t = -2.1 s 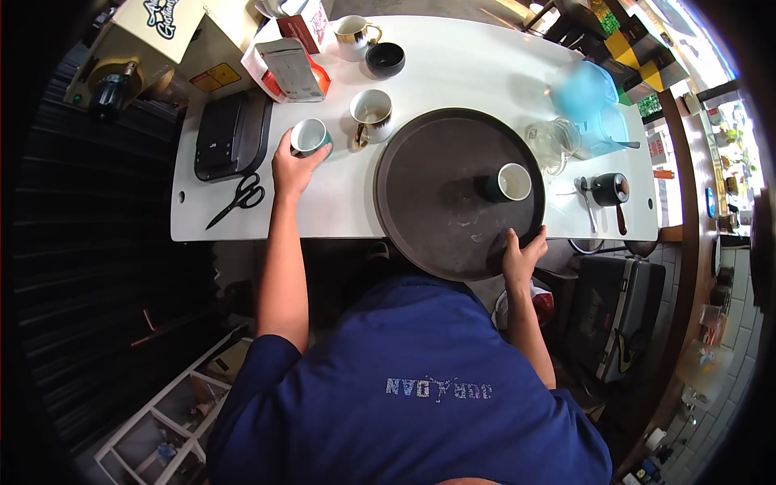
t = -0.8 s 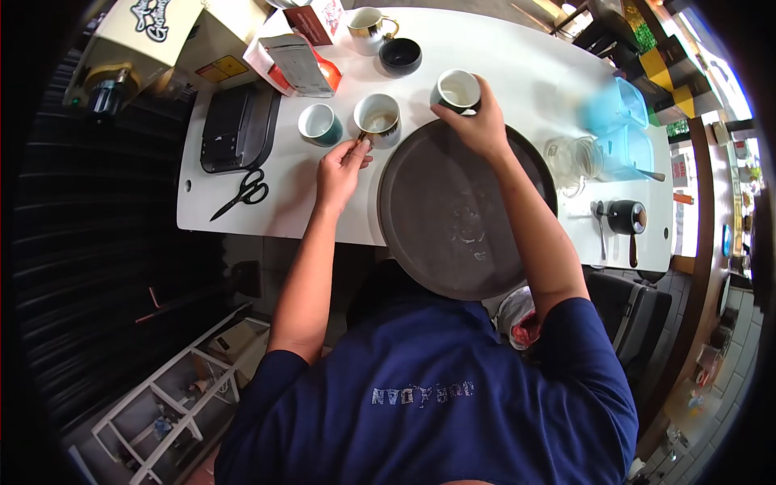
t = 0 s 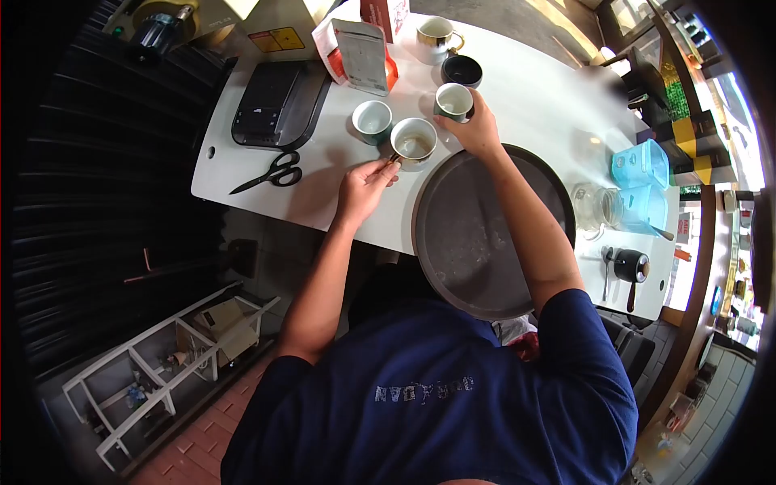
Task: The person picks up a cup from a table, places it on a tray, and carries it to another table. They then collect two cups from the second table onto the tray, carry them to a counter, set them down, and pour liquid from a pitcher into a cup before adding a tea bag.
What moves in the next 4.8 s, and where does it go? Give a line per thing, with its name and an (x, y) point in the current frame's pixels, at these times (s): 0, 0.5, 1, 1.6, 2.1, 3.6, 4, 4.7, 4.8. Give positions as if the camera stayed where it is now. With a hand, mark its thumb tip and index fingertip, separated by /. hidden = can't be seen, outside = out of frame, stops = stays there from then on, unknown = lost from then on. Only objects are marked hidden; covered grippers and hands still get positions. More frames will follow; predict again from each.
round dark brown tray: (492, 232) (492, 232) (492, 232) (496, 231) (504, 252) (279, 463) (320, 466) (348, 459) (348, 457)
left hand: (395, 163)/(397, 161) (396, 163)/(398, 165) (410, 160)/(409, 163) (444, 194)/(426, 179) (430, 213)/(414, 212) outside outside (380, 468)/(381, 469) (380, 466)/(381, 467)
right hand: (438, 114)/(459, 89) (441, 122)/(462, 89) (556, 233)/(571, 227) (566, 254)/(576, 258) (574, 263)/(575, 269) (247, 399)/(249, 394) (272, 418)/(265, 413) (306, 434)/(300, 431) (307, 431)/(301, 430)

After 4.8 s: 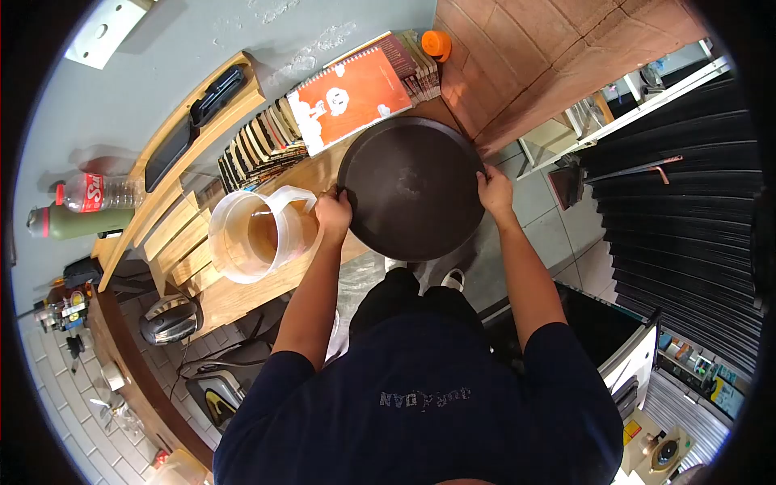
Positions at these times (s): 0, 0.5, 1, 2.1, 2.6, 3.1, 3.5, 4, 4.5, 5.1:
round dark brown tray: (412, 189) (411, 183) (436, 189) hidden hidden hidden hidden hidden hidden hidden
left hand: (344, 189)/(337, 181) (353, 189)/(335, 178) (487, 238)/(486, 230) (513, 465)/(513, 460) (500, 468)/(501, 463) (494, 465)/(496, 459) (492, 468)/(497, 460) (551, 470)/(551, 464) (576, 466)/(574, 463) (579, 453)/(578, 450)
right hand: (479, 172)/(482, 161) (478, 172)/(483, 161) (548, 291)/(551, 285) outside outside outside outside/(436, 484) outside outside (563, 478)/outside

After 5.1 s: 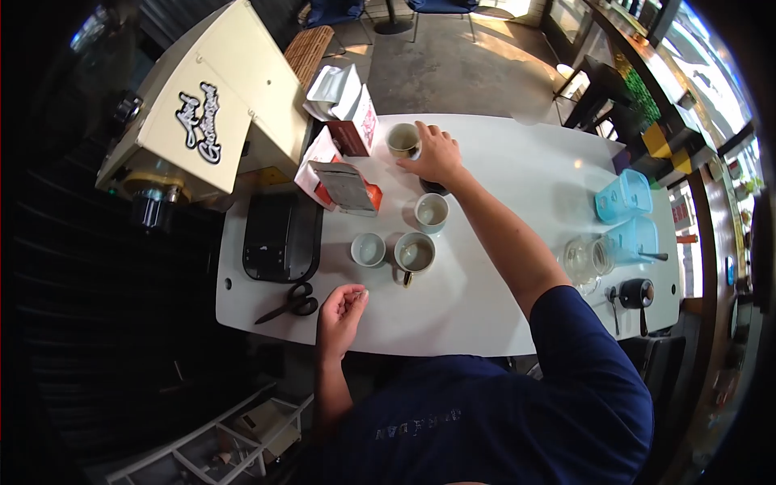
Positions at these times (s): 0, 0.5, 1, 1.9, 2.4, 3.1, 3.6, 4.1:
white mug with gold handle: (404, 142) (404, 134) (491, 109) (528, 306) stops
left hand: (363, 293)/(363, 286) (353, 304)/(352, 300) (369, 290)/(369, 283) (436, 284)/(439, 281) (447, 316)/(446, 313) (475, 315)/(471, 310) (543, 276)/(536, 262) (540, 272)/(534, 272)
right hand: (402, 161)/(419, 122) (393, 148)/(416, 118) (482, 120)/(509, 90) (526, 325)/(539, 286) (529, 326)/(534, 285) (542, 323)/(562, 270) (559, 355)/(582, 323) (555, 372)/(573, 351)

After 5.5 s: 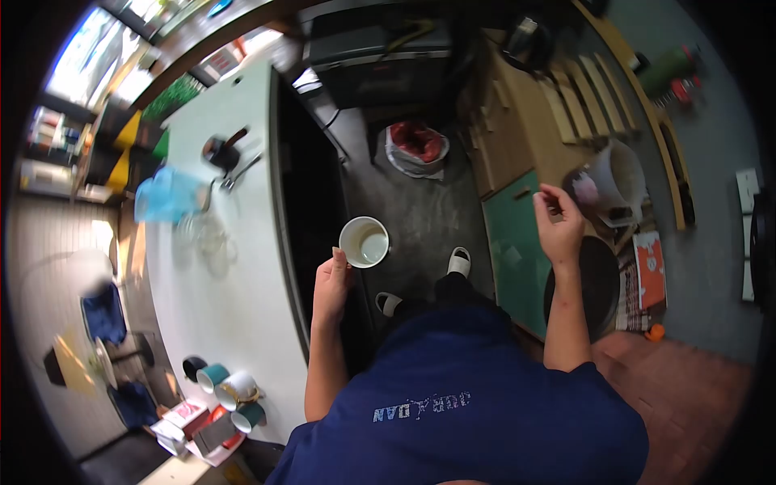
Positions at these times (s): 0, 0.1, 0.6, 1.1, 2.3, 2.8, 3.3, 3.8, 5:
white mug with gold handle: (364, 242) (404, 220) (548, 168) (515, 134) (486, 104) (499, 115) (505, 121) (506, 124) (509, 130)
translucent plastic pitcher: (606, 184) (606, 184) (606, 184) (611, 177) (587, 116) (588, 123) (590, 129) stops
left hand: (335, 244)/(349, 272) (376, 220)/(388, 251) (535, 177)/(530, 199) (500, 143)/(497, 161) (471, 109)/(455, 123) (484, 120)/(470, 132) (490, 127)/(476, 141) (493, 130)/(480, 141) (497, 136)/(485, 145)
right hand: (537, 196)/(544, 182) (593, 198)/(605, 187) (637, 215)/(628, 214) (641, 206)/(629, 210) (656, 96)/(653, 128) (656, 93)/(657, 125) (652, 97)/(660, 135) (645, 95)/(656, 135) (640, 100)/(647, 136)

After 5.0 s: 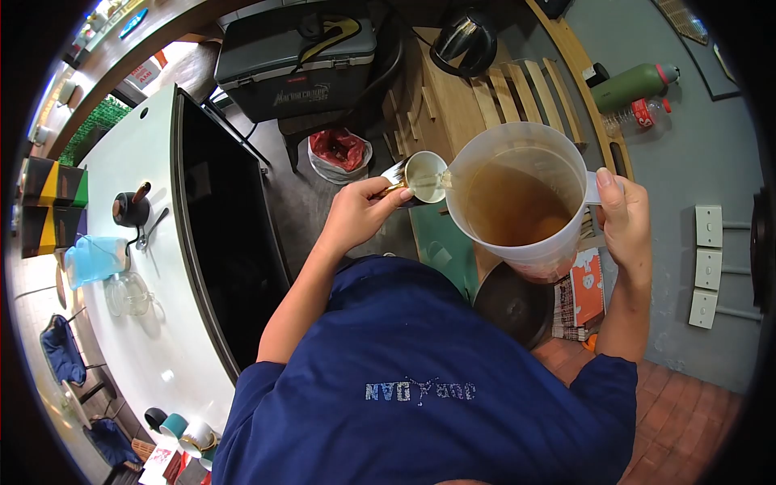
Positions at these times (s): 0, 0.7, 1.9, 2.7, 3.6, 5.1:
right hand: (601, 168)/(599, 209) (600, 173)/(592, 207) (598, 177)/(589, 210) (599, 177)/(588, 209) stops

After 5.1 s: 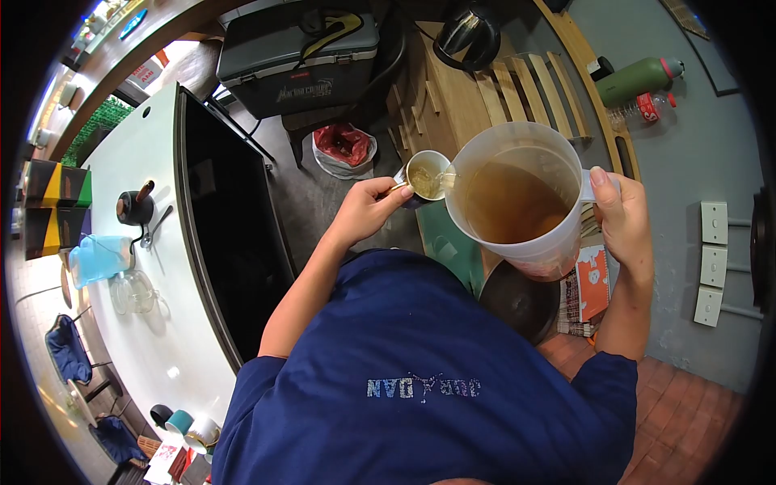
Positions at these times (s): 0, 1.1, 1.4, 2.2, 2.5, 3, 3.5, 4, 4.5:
white mug with gold handle: hidden (423, 177) (423, 178) (426, 178) (426, 179) (427, 181) (427, 183) (429, 187) (441, 187)
translucent plastic pitcher: (515, 195) (511, 197) (511, 197) (513, 198) (514, 201) (516, 204) (515, 209) (515, 213) (535, 215)
right hand: (594, 169)/(588, 202) (589, 170)/(578, 196) (588, 169)/(578, 197) (589, 171)/(579, 200) (590, 173)/(581, 202) (591, 179)/(581, 205) (593, 183)/(582, 210) (590, 190)/(579, 212) (610, 208)/(601, 240)

